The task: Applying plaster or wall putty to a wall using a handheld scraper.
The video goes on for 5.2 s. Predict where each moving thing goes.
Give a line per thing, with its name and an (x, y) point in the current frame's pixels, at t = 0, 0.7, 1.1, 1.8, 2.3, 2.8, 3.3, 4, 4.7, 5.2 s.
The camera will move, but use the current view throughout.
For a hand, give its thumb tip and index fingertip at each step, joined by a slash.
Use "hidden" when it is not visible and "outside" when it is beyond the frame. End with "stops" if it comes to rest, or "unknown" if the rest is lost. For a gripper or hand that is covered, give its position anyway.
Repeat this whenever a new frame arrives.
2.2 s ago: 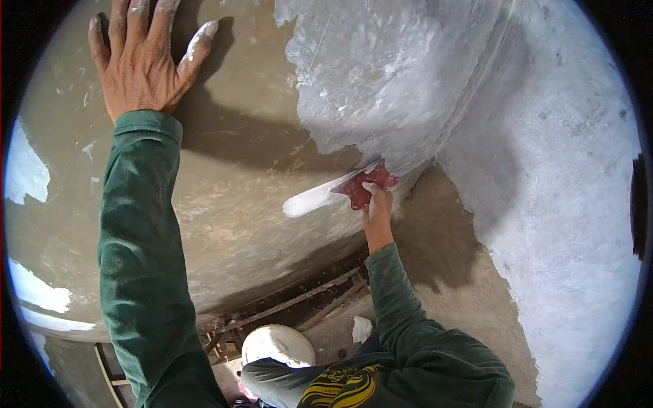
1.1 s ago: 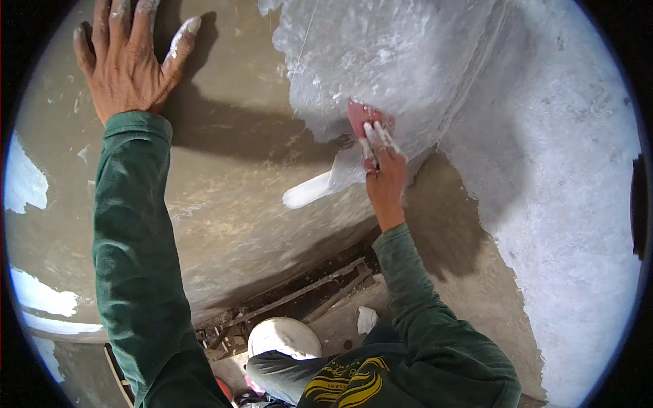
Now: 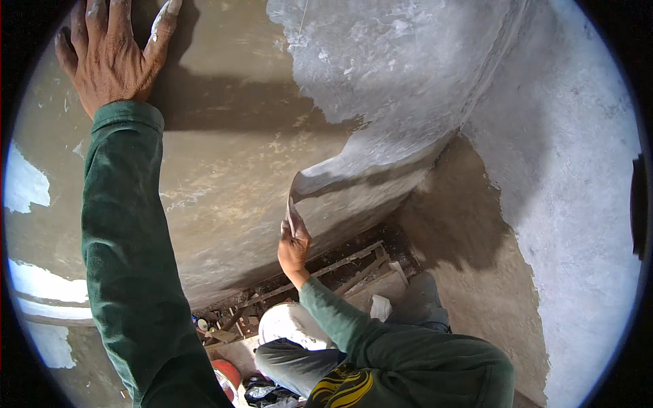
red plastic putty scraper: (293, 204) (348, 185) (366, 145) (405, 35) (339, 164) (299, 198) (383, 167) (335, 167) (340, 190) (333, 157)
right hand: (286, 221)/(289, 204) (349, 184)/(353, 173) (363, 141)/(369, 133) (429, 83)/(421, 38) (329, 187)/(330, 162) (295, 221)/(300, 200) (380, 175)/(378, 168) (323, 177)/(336, 153) (340, 193)/(344, 186) (334, 149)/(335, 141)

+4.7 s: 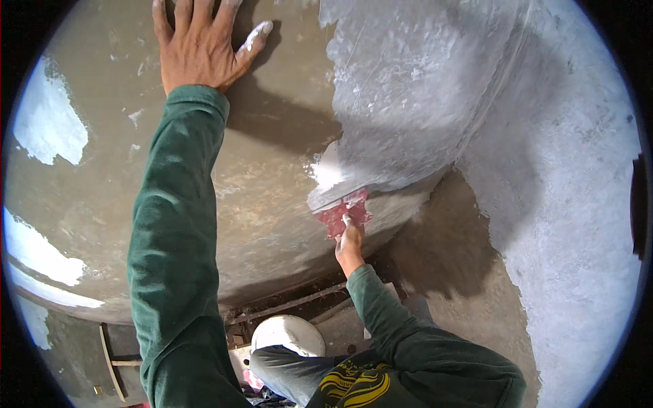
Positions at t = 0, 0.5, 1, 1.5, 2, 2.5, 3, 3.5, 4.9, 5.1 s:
red plastic putty scraper: (343, 212) (343, 179) (357, 97) hidden hidden hidden hidden hidden hidden hidden
left hand: (270, 22)/outside (240, 128)/(217, 82) (239, 152)/(216, 109) (236, 156)/(212, 119) unknown
right hand: (343, 214)/(346, 209) (344, 172)/(345, 166) (366, 83)/(367, 76) unknown

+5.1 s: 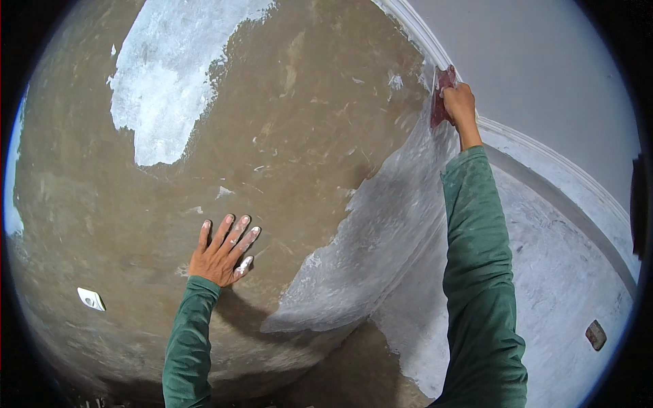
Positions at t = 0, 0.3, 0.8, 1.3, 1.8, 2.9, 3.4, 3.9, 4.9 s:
red plastic putty scraper: (442, 95) (445, 61) (446, 70) (439, 76) (441, 55) (433, 89) (434, 87) (411, 53) (424, 49)
right hand: (444, 90)/(452, 93) (453, 69)/(452, 63) (459, 78)/(453, 63) (452, 90)/(445, 73) (454, 66)/(447, 49) (442, 103)/(435, 88) (438, 80)/(440, 79) (418, 68)/(423, 66) (441, 59)/(429, 44)

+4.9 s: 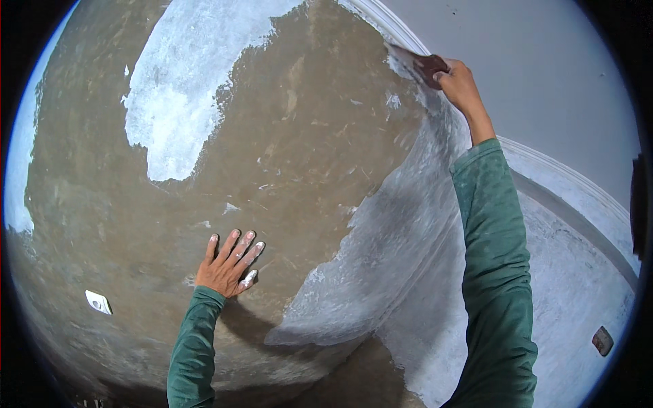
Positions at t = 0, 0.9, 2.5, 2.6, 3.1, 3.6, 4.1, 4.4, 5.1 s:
red plastic putty scraper: (422, 66) (412, 69) (428, 91) (426, 91) (391, 56) (403, 59) (420, 125) (413, 166) (445, 123)
left hand: (252, 273)/(260, 245) (328, 194)/(343, 140) (324, 173)/(336, 107) (325, 173)/(337, 107) unknown
right hand: (439, 75)/(427, 61) (426, 87)/(414, 68) (430, 93)/(433, 91) (428, 90)/(432, 88) (398, 76)/(402, 69) (414, 66)/(407, 59) (444, 146)/(429, 127) (419, 184)/(416, 170) (448, 134)/(447, 126)

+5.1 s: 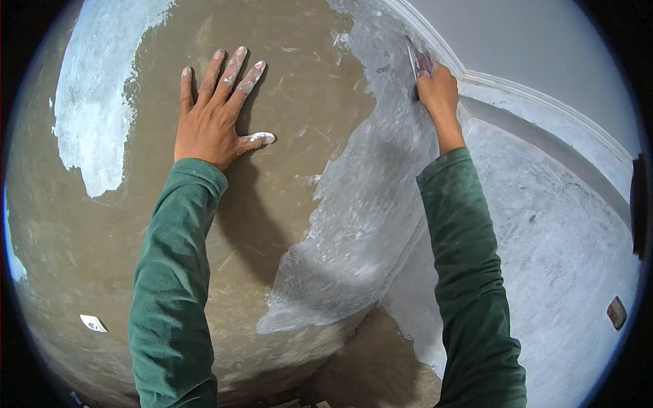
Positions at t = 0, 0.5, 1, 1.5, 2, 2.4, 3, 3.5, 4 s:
red plastic putty scraper: (418, 63) (354, 101) (443, 121) (417, 78) (380, 79) (350, 110) (314, 201) (392, 91) (331, 194)
right hand: (424, 75)/(422, 67) (348, 122)/(347, 100) (448, 113)/(450, 115) (420, 69)/(425, 73) (387, 91)/(384, 78) (357, 142)/(354, 118) (316, 237)/(305, 202) (407, 106)/(401, 86) (341, 226)/(331, 197)

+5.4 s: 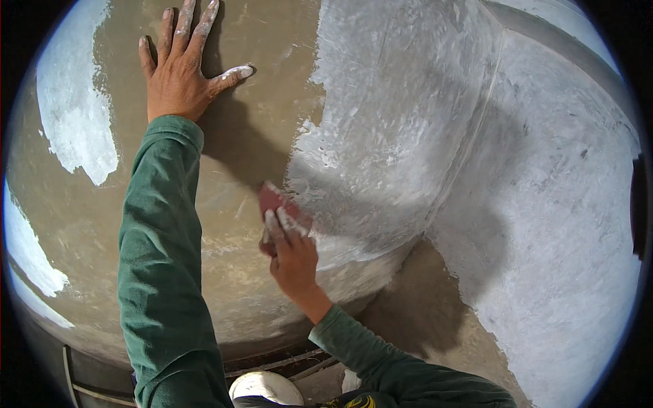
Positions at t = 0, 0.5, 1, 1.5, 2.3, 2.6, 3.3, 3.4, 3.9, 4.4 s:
red plastic putty scraper: (282, 214) (313, 169) (374, 125) (321, 209) (353, 153) (383, 176) (314, 195) (306, 212) (338, 177) (379, 210)
right hand: (275, 242)/(272, 213) (298, 195)/(311, 165) (373, 168)/(371, 132) (325, 235)/(307, 218) (359, 189)/(337, 177) (394, 204)/(373, 193) (306, 222)/(298, 192) (304, 239)/(293, 212) (335, 209)/(329, 178) (369, 231)/(375, 216)

